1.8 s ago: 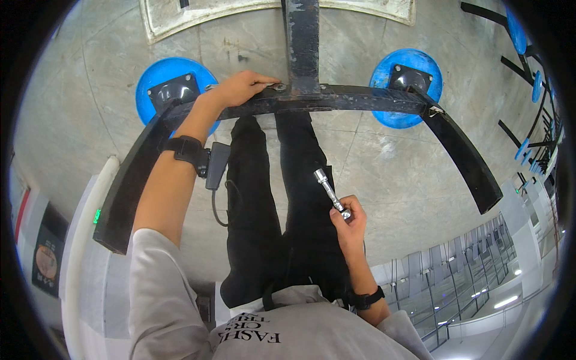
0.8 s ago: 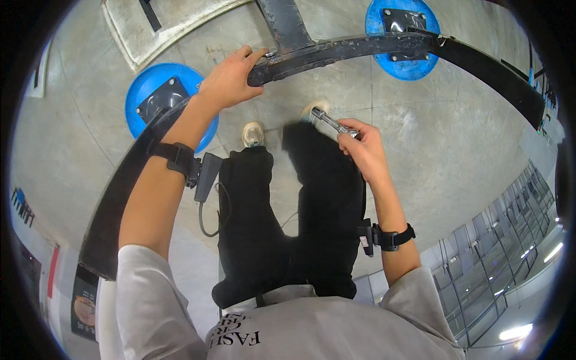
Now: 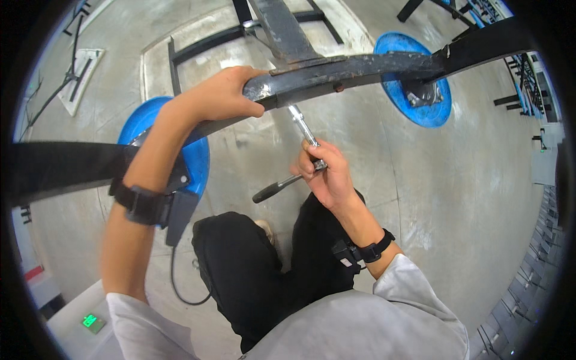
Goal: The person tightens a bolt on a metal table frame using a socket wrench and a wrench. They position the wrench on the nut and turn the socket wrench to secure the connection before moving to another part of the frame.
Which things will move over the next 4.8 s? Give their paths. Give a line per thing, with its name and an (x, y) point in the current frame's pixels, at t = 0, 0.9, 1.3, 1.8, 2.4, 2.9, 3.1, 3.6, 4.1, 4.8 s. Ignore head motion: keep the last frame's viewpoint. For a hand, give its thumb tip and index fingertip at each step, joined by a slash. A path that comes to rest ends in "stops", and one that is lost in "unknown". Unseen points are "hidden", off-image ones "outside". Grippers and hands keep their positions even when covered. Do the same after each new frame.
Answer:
chrome socket wrench with black grip: (315, 155) (302, 144) (304, 136) (304, 126) (310, 137) (306, 135) (302, 114) (313, 130) (304, 128) (310, 127)
right hand: (313, 145)/(308, 153) (298, 133)/(296, 141) (298, 135)/(294, 141) (304, 137)/(312, 129) (301, 136)/(293, 130) (306, 132)/(305, 132) (305, 135)/(312, 125) (302, 137)/(298, 131) (293, 134)/(290, 134) (315, 149)/(322, 138)

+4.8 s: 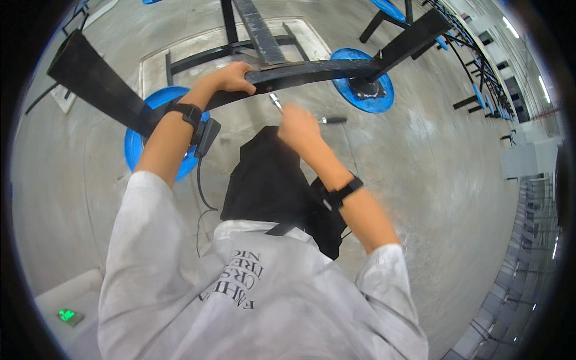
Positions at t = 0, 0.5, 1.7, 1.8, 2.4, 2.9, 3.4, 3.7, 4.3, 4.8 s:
chrome socket wrench with black grip: (281, 109) (283, 169) (267, 170) (274, 164) (308, 143) (279, 124) (280, 118) (302, 123) (280, 54) (299, 60)
silver combination wrench: hidden hidden hidden hidden hidden hidden hidden hidden (252, 58) (273, 88)
left hand: (251, 92)/(257, 80) (249, 88)/(251, 74) (248, 95)/(252, 82) (242, 92)/(245, 76) (253, 90)/(254, 74) (249, 92)/(253, 79) (252, 92)/(256, 79) (255, 91)/(253, 76) (245, 65)/(246, 62) (194, 203)/(194, 195)
right hand: (285, 124)/(289, 117) (270, 184)/(288, 176) (270, 177)/(275, 176) (273, 171)/(279, 171) (303, 138)/(299, 139) (280, 110)/(272, 113) (282, 108)/(274, 109) (296, 124)/(297, 122) (262, 55)/(271, 62) (292, 61)/(291, 61)

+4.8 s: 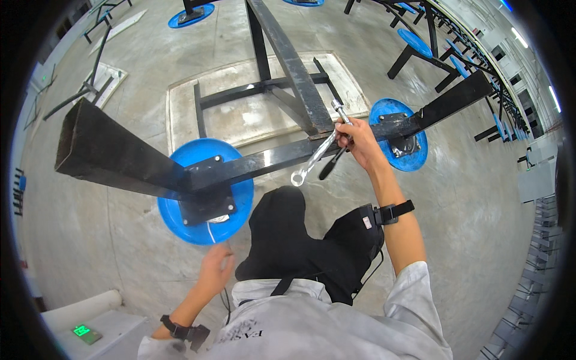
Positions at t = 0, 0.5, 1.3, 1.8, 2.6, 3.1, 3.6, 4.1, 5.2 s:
chrome socket wrench with black grip: (346, 126) (336, 135) (337, 133) (335, 132) (332, 154) (330, 199) (345, 219) (343, 209) (337, 204)
silver combination wrench: (318, 155) (305, 148) (306, 158) (304, 158) (300, 158) (262, 134) (294, 136) (296, 143) (276, 147)
left hand: (233, 262)/(232, 255) (248, 265)/(256, 262) (246, 265)/(254, 262) (222, 335)/(220, 331) (305, 181)/(304, 160) (286, 136)/(292, 128) (288, 138)/(300, 135) (295, 146)/(305, 141) (286, 147)/(292, 144)
right hand: (338, 128)/(336, 126) (329, 122)/(329, 125) (328, 126)/(327, 127) (324, 127)/(323, 128) (315, 160)/(319, 153) (319, 199)/(320, 195) (335, 220)/(337, 217) (332, 209)/(335, 206) (325, 206)/(328, 204)

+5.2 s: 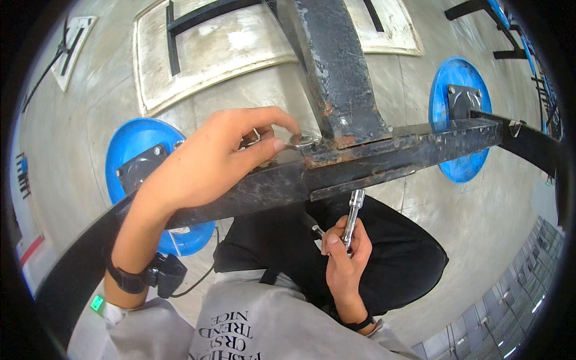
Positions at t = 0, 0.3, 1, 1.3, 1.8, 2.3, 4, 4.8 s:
chrome socket wrench with black grip: (348, 234) (344, 235) (343, 236) (331, 233) (341, 220) (324, 209) (323, 183) (330, 211)
left hand: (273, 145)/(287, 132) (275, 148)/(296, 133) (276, 188)/(310, 123) (274, 173)/(308, 113) (276, 166)/(316, 111) (278, 162)/(313, 102) (278, 154)/(309, 99) (274, 156)/(304, 101)
right hand: (329, 237)/(336, 227) (327, 240)/(333, 230) (326, 238)/(332, 224) (335, 221)/(317, 205) (347, 198)/(328, 191) (340, 191)/(330, 184) (321, 193)/(328, 177) (340, 192)/(318, 185)

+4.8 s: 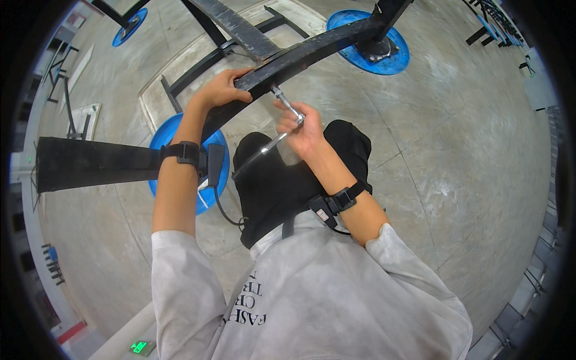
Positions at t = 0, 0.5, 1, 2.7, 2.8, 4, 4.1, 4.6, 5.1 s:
chrome socket wrench with black grip: (297, 120) (296, 116) (309, 113) (299, 123) (298, 122) (298, 120) (295, 121) (288, 112) (305, 120)
right hand: (293, 102)/(278, 104) (291, 102)/(279, 103) (295, 117)/(296, 117) (297, 107)/(285, 107) (296, 106)/(283, 106) (292, 106)/(281, 106) (291, 104)/(279, 104) (283, 116)/(287, 103) (301, 105)/(284, 102)

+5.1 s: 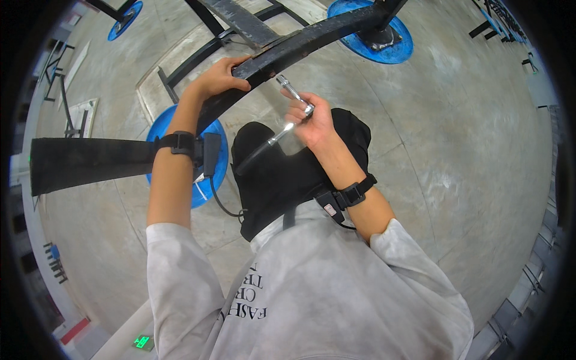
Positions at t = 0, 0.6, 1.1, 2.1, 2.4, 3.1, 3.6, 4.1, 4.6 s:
chrome socket wrench with black grip: (305, 110) (302, 108) (298, 107) (304, 116) (282, 105) (283, 106) (345, 122) (360, 120) (287, 116)
right hand: (302, 94)/(284, 92) (296, 93)/(280, 89) (293, 92)/(277, 88) (294, 93)/(295, 98) (271, 76)/(281, 87) (273, 77)/(285, 88) (348, 93)/(353, 102) (364, 96)/(361, 90) (275, 93)/(272, 81)

